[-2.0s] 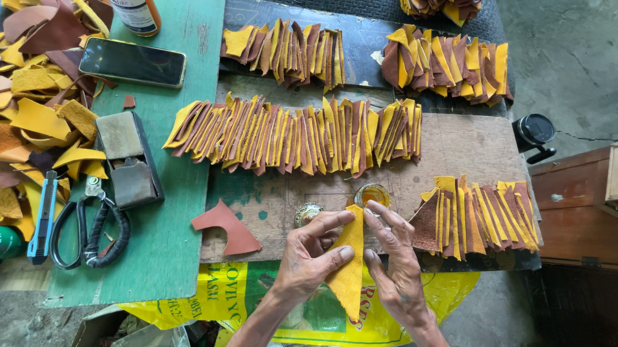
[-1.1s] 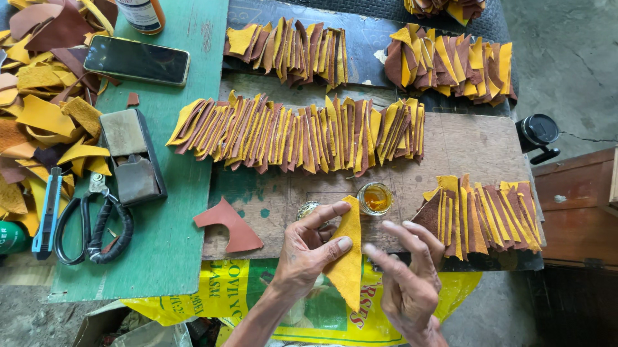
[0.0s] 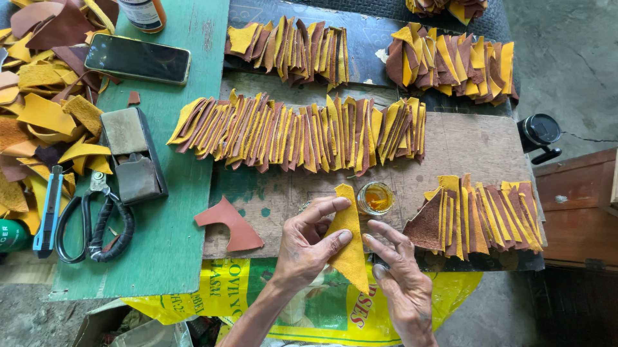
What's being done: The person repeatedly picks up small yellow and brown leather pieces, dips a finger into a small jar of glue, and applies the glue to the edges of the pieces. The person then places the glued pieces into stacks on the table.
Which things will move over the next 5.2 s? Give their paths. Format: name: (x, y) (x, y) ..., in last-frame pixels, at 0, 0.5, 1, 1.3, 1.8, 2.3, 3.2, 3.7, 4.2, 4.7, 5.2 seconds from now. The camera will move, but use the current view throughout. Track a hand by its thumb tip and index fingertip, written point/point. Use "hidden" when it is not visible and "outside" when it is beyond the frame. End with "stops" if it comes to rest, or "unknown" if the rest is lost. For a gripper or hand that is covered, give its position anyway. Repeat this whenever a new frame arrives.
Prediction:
wide yellow leather piece: (348, 243) (345, 236) (343, 229) (340, 224) (335, 221) (330, 216) (414, 247) (416, 228) (411, 221) (411, 224) (420, 224)
left hand: (349, 236)/(349, 204) (346, 232)/(343, 198) (350, 239)/(341, 194) (348, 234)/(336, 190) (345, 230)/(329, 187) (342, 224)/(325, 181) (438, 245)/(451, 219) (437, 224)/(449, 202) (430, 226)/(437, 203) (426, 240)/(440, 214) (423, 240)/(441, 210)
right hand: (377, 274)/(366, 240) (374, 280)/(364, 245) (390, 278)/(379, 260) (379, 276)/(370, 249) (379, 281)/(373, 252) (393, 279)/(381, 260) (489, 270)/(522, 242) (538, 289)/(614, 280) (447, 249)/(491, 218) (447, 248)/(497, 217) (462, 242)/(494, 215)

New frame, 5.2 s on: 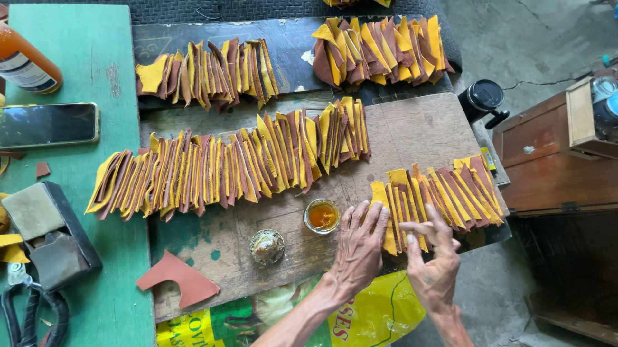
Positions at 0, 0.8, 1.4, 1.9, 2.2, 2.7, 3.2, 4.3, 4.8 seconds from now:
brown leather piece: (323, 64) (323, 64) (314, 47) (310, 53) (300, 49) (305, 50) (317, 57) (319, 129) (299, 219)
left hand: (373, 243)/(382, 209) (275, 202)/(278, 192) (306, 54)/(299, 55) (310, 57)/(303, 56) (301, 55)/(289, 51) (294, 61)/(294, 54) (313, 52)/(319, 45) (288, 130)/(305, 123) (278, 232)/(280, 203)
right hand: (408, 237)/(430, 204) (346, 77)/(362, 26) (323, 43)/outside (318, 50)/(317, 3) (319, 50)/(316, 7) (318, 44)/(320, 12) (315, 36)/(337, 8) (316, 127)/(318, 94) (318, 243)/(313, 200)

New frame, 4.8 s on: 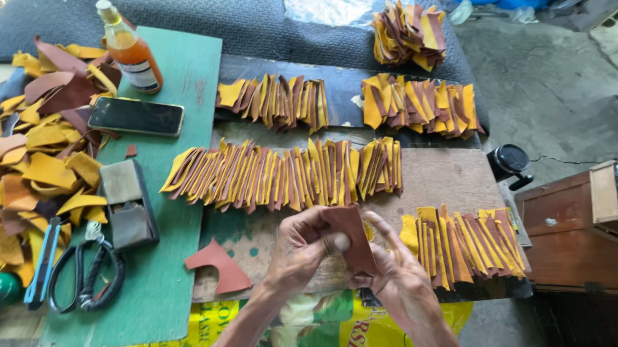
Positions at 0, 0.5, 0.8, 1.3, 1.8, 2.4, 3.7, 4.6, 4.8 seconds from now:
brown leather piece: (353, 236) (338, 244) (341, 253) (320, 255) (317, 257) (319, 261) (339, 269) (341, 267) (339, 263)
left hand: (352, 240)/(352, 216) (338, 259)/(334, 223) (333, 257)/(336, 236) (321, 271)/(318, 234) (319, 274)/(315, 237) (323, 277)/(318, 240) (337, 289)/(338, 244) (337, 286)/(336, 240) (336, 282)/(335, 238)
right hand: (382, 256)/(371, 220) (364, 284)/(370, 248) (356, 286)/(354, 258) (386, 250)/(364, 232) (383, 241)/(363, 235) (385, 247)/(362, 243) (358, 271)/(355, 240) (361, 286)/(361, 247) (359, 289)/(351, 256)

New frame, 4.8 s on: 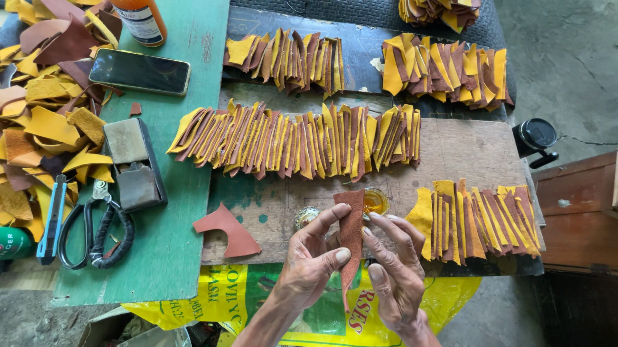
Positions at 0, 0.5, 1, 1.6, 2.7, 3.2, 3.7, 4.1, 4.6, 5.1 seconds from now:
brown leather piece: (351, 235) (349, 232) (347, 225) (351, 214) (341, 203) (333, 196) (332, 196) (330, 196) (325, 193) (326, 193)
left hand: (346, 255)/(347, 210) (345, 253)/(345, 207) (344, 249)/(340, 204) (354, 250)/(348, 199) (349, 240)/(336, 191) (348, 235)/(328, 183) (349, 238)/(326, 181) (350, 236)/(325, 181) (346, 230)/(318, 176) (346, 228)/(318, 176)
right hand: (371, 262)/(364, 228) (371, 265)/(367, 236) (378, 288)/(372, 262) (378, 264)/(374, 222) (372, 267)/(363, 235) (366, 268)/(361, 240) (364, 266)/(363, 244) (360, 263)/(362, 245) (367, 273)/(361, 238) (361, 269)/(358, 239)

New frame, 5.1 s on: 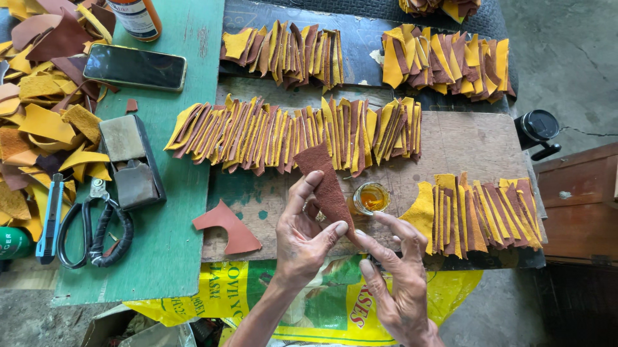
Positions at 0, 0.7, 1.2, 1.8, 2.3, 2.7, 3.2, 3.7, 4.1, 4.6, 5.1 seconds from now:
brown leather piece: (327, 189) (346, 205) (398, 270) (449, 242) (553, 127) (524, 130) (527, 129) (526, 121) (520, 119) stops
left hand: (348, 224)/(319, 172) (371, 244)/(341, 196) (399, 304)/(412, 300) (454, 242)/(447, 233) (557, 103)/(568, 96) (519, 110)/(525, 109) (515, 118)/(522, 108) (504, 23)/(514, 16) (396, 54)/(392, 55) (402, 66)/(387, 64) (400, 67)/(390, 65)
right hand: (363, 265)/(360, 235) (376, 260)/(407, 226) (404, 274)/(409, 242) (460, 273)/(487, 241) (557, 147)/(606, 131) (532, 147)/(566, 125) (537, 138)/(559, 106) (532, 139)/(548, 110) (531, 136)/(543, 112) (543, 132)/(553, 111) (527, 137)/(530, 109)

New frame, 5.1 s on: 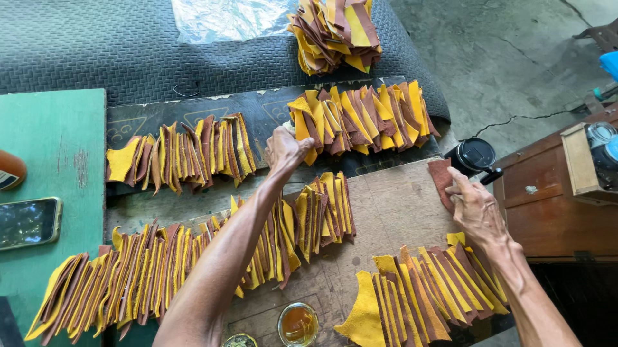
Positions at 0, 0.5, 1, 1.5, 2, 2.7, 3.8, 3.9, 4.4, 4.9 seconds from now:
narrow yellow leather piece: (303, 136) (296, 147) (279, 160) (229, 290) outside outside outside outside outside (469, 173)
left hand: (307, 141)/(295, 143) (295, 150)/(288, 150) (273, 171)/(268, 168) outside/(205, 335) outside outside outside outside outside (220, 316)/(212, 285)
right hand: (456, 195)/(450, 166) (458, 197)/(459, 168) (426, 264)/(414, 241) outside outside/(274, 344) outside outside outside outside (481, 185)/(499, 169)

